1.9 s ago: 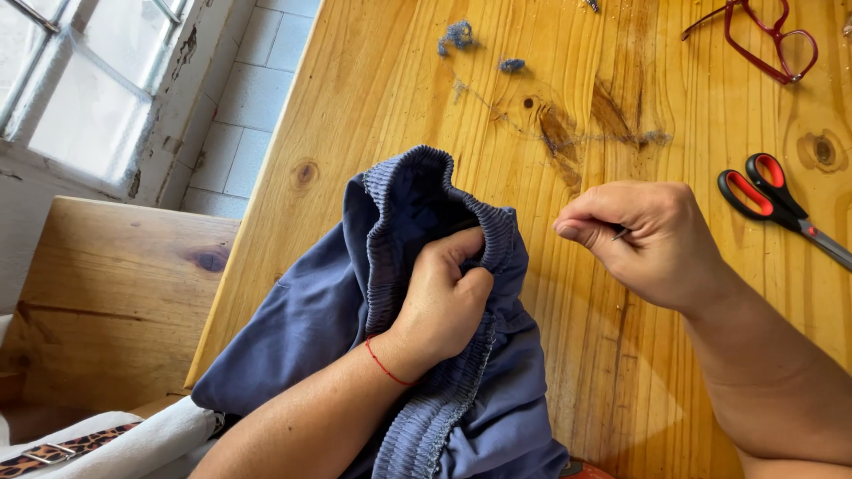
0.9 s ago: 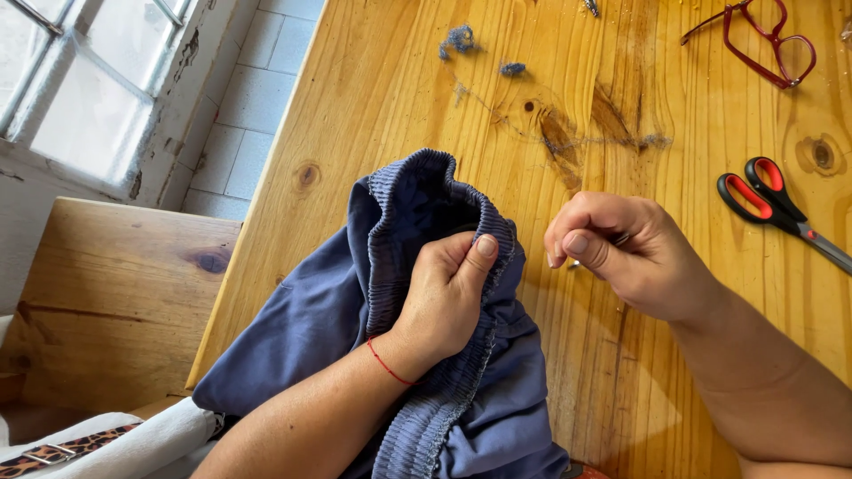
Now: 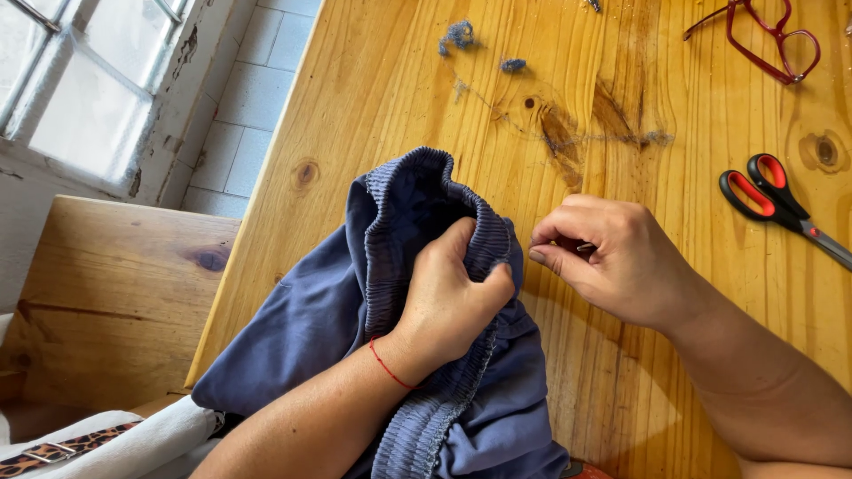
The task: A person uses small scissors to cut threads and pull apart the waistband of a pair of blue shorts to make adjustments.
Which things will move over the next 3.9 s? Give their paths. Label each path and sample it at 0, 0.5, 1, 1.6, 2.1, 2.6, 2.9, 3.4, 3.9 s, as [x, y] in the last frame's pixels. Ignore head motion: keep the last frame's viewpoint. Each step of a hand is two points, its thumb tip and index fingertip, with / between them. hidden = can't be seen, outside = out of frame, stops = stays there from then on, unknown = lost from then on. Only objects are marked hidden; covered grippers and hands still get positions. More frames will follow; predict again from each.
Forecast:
blue shorts: [393, 319] [392, 318] [390, 315] [391, 314] [390, 315] [390, 316] [392, 317] [391, 319] [409, 335]
small silver scissors: [583, 247] [605, 204] [619, 240] [605, 243] [598, 245] [591, 260] [575, 250] [672, 179] [851, 194]
left hand: [502, 263]/[500, 257] [494, 243]/[482, 273] [494, 238]/[503, 254] [500, 241]/[500, 264] [502, 240]/[495, 264] [497, 239]/[496, 259] [503, 242]/[513, 257] [486, 269]/[490, 270] [521, 282]/[521, 293]
right hand: [531, 251]/[539, 255] [595, 210]/[589, 181] [551, 242]/[538, 232] [538, 243]/[531, 239] [533, 247]/[529, 245] [544, 273]/[546, 266] [519, 254]/[528, 253] [633, 141]/[636, 166] [746, 99]/[749, 106]

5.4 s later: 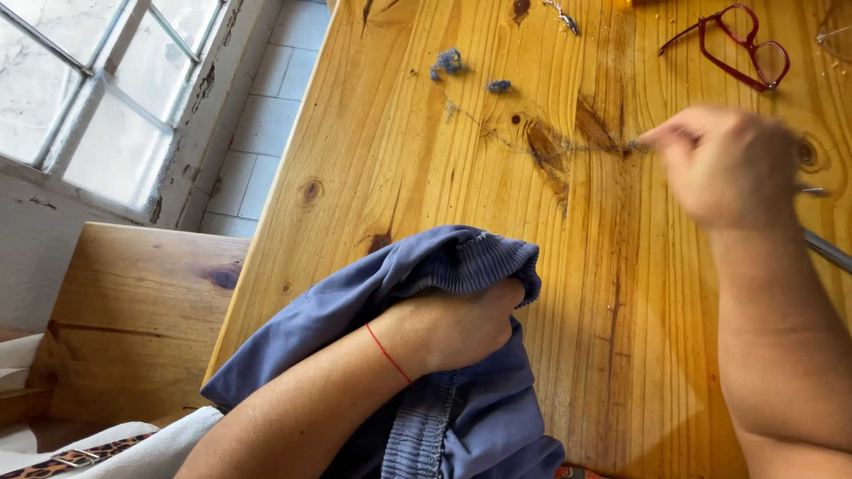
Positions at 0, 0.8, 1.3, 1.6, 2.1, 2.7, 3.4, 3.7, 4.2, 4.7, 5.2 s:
blue shorts: [413, 346] [409, 354] [403, 354] [405, 352] [386, 354] [416, 352] [418, 334] [416, 336] [437, 351] [441, 337] [448, 333]
small silver scissors: [807, 190] [673, 213] [580, 229] [598, 247] [606, 228] [615, 209] [713, 206] [669, 193] [596, 221] [617, 254] [675, 256]
left hand: [501, 315]/[504, 321] [514, 305]/[511, 316] [534, 278]/[514, 309] [530, 325]/[505, 316] [517, 273]/[467, 288] [507, 251]/[471, 270] [427, 152]/[429, 166] [408, 162]/[443, 153] [486, 224]/[438, 204] [431, 179]/[452, 174] [414, 198]/[464, 199]
right hand: [650, 117]/[653, 140] [543, 215]/[544, 204] [555, 211]/[552, 235] [634, 184]/[623, 223] [600, 184]/[595, 183] [647, 159]/[617, 167] [559, 224]/[547, 169] [632, 155]/[629, 166] [623, 234]/[598, 239] [553, 267]/[556, 251] [598, 276]/[606, 274]

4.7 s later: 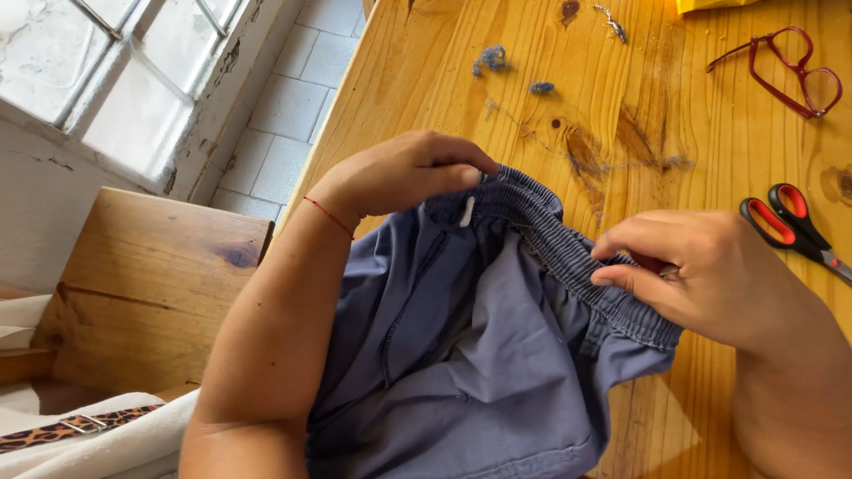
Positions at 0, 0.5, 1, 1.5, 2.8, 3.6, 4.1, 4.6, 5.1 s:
small silver scissors: [668, 271] [735, 280] hidden hidden [696, 221] [756, 221] [667, 222] [845, 223] [641, 243]
left hand: [478, 177]/[495, 173] [453, 195]/[506, 200] [456, 165]/[483, 172] [460, 172]/[486, 176] [473, 164]/[449, 178] [467, 172]/[482, 172] [506, 187]/[487, 193] [477, 205]/[504, 200] [508, 203]/[494, 207]
right hand: [597, 279]/[601, 263] [648, 293]/[654, 291] [672, 248]/[662, 199] [685, 293]/[659, 290] [537, 239]/[539, 202] [578, 242]/[568, 199] [607, 242]/[592, 253] [627, 233]/[629, 191] [668, 265]/[638, 271]

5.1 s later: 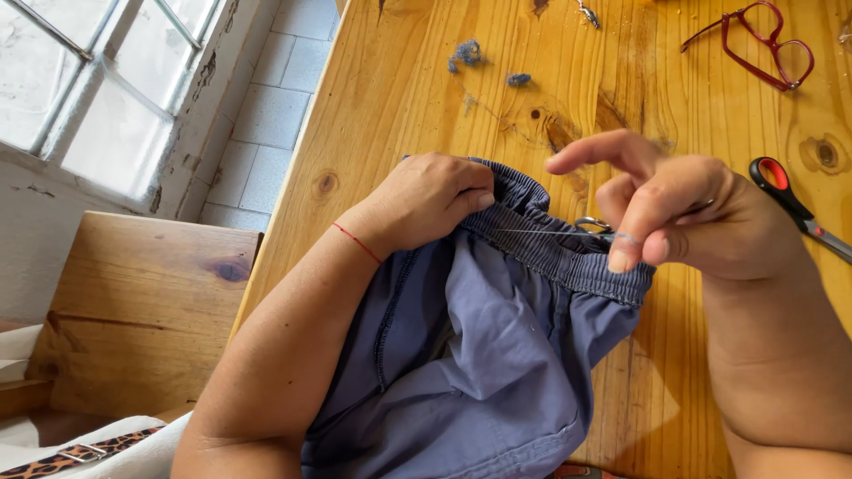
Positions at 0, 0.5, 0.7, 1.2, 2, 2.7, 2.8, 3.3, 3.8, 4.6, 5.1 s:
blue shorts: [466, 330] [462, 329] [458, 329] [456, 328] [460, 333] [464, 327] [462, 326] [461, 324] [451, 321] stops
small silver scissors: [619, 229] [658, 239] [674, 243] [701, 218] [737, 185] [666, 248] [657, 250] [679, 255] [698, 260] [758, 235] [794, 220]
long blue thread: [592, 236] [589, 251] [588, 257] [586, 270] [558, 177] [645, 214] [653, 223] [667, 208] [705, 179] [643, 203] [614, 215]
left hand: [490, 197]/[477, 202] [500, 207]/[482, 202] [502, 212]/[482, 202] [503, 208]/[484, 200] [497, 207]/[479, 201] [530, 253]/[508, 247] [528, 248]/[508, 246] [518, 247]/[501, 231] [501, 238]/[512, 223] [483, 233]/[519, 217] [488, 237]/[505, 225]
right hand: [646, 249]/[618, 257] [631, 237]/[642, 243] [669, 246]/[633, 259] [605, 286]/[605, 303] [571, 201]/[539, 179] [669, 233]/[633, 242] [677, 247]/[648, 238] [654, 248]/[648, 220] [691, 248]/[698, 146] [643, 231]/[654, 230] [607, 252]/[607, 216]

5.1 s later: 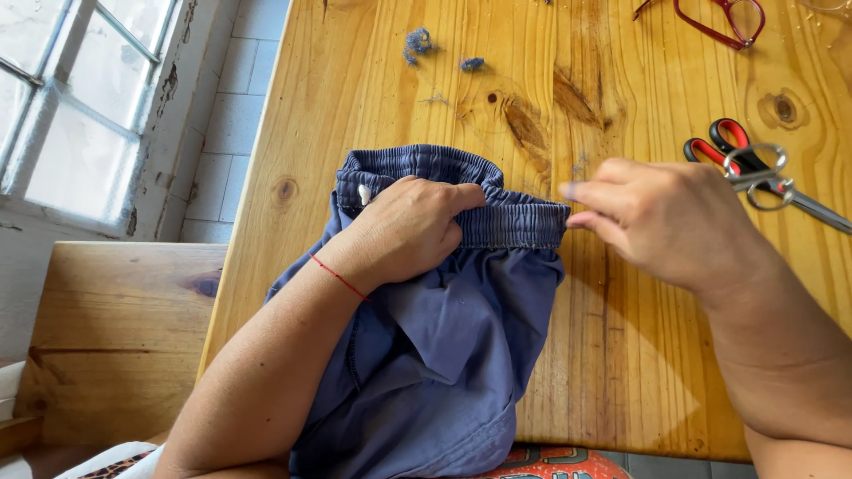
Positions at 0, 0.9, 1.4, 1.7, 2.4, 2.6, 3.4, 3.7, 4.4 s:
small silver scissors: [745, 178] [656, 223] [652, 207] [656, 187] [691, 160] [652, 200] [590, 210] [582, 193] [688, 144]
long blue thread: [572, 192] [676, 167] [742, 100] [736, 94] [760, 75] [644, 145] [563, 185] [519, 221] [660, 106]
left hand: [450, 227]/[467, 213] [495, 248]/[446, 245] [433, 240]/[492, 230] [454, 235]/[484, 213] [445, 235]/[486, 230] [454, 234]/[475, 235] [466, 234]/[485, 227] [468, 235]/[484, 230] [447, 240]/[502, 232]
right hand: [570, 230]/[566, 193] [728, 177]/[681, 201] [793, 86]/[770, 123] [816, 69]/[757, 125] [788, 54]/[800, 78] [627, 184]/[640, 164] [555, 197]/[562, 193] [507, 234]/[513, 231] [650, 118]/[661, 125]

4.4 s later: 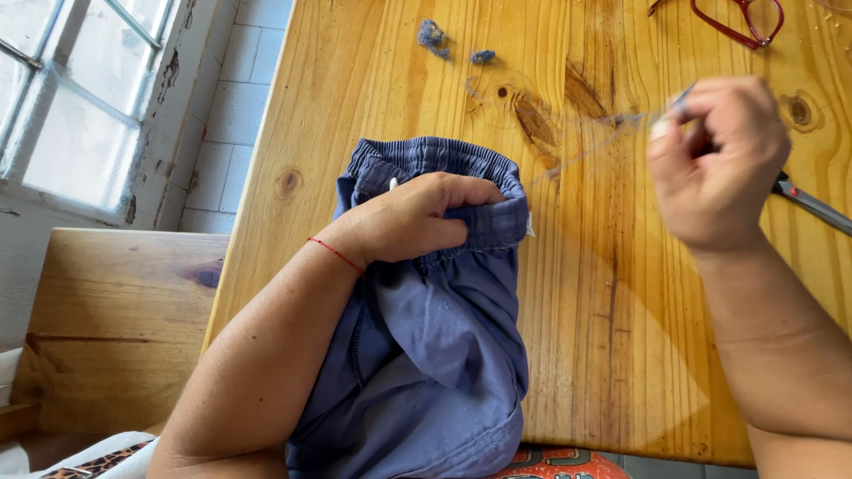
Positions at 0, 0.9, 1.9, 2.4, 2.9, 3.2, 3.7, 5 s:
blue shorts: [419, 313] [423, 307] [422, 326] [426, 303] [413, 305] [416, 302] [425, 300] [379, 320]
small silver scissors: [706, 144] hidden hidden hidden hidden hidden hidden [693, 253]
long blue thread: [679, 104] [558, 116] [441, 93] stops
left hand: [455, 236]/[512, 229] [558, 116]/[531, 143] [518, 263]/[525, 179] [418, 199]/[434, 181] [446, 157]/[470, 149] [462, 145]/[471, 132] [341, 159]/[348, 116] [165, 238]/[188, 259]
right hand: [668, 117]/[678, 124] [540, 183]/[548, 122] [564, 232]/[545, 184] [622, 201]/[572, 177] [567, 243]/[533, 167] [563, 191]/[540, 180] [618, 220]/[624, 234] [669, 358]/[650, 349]

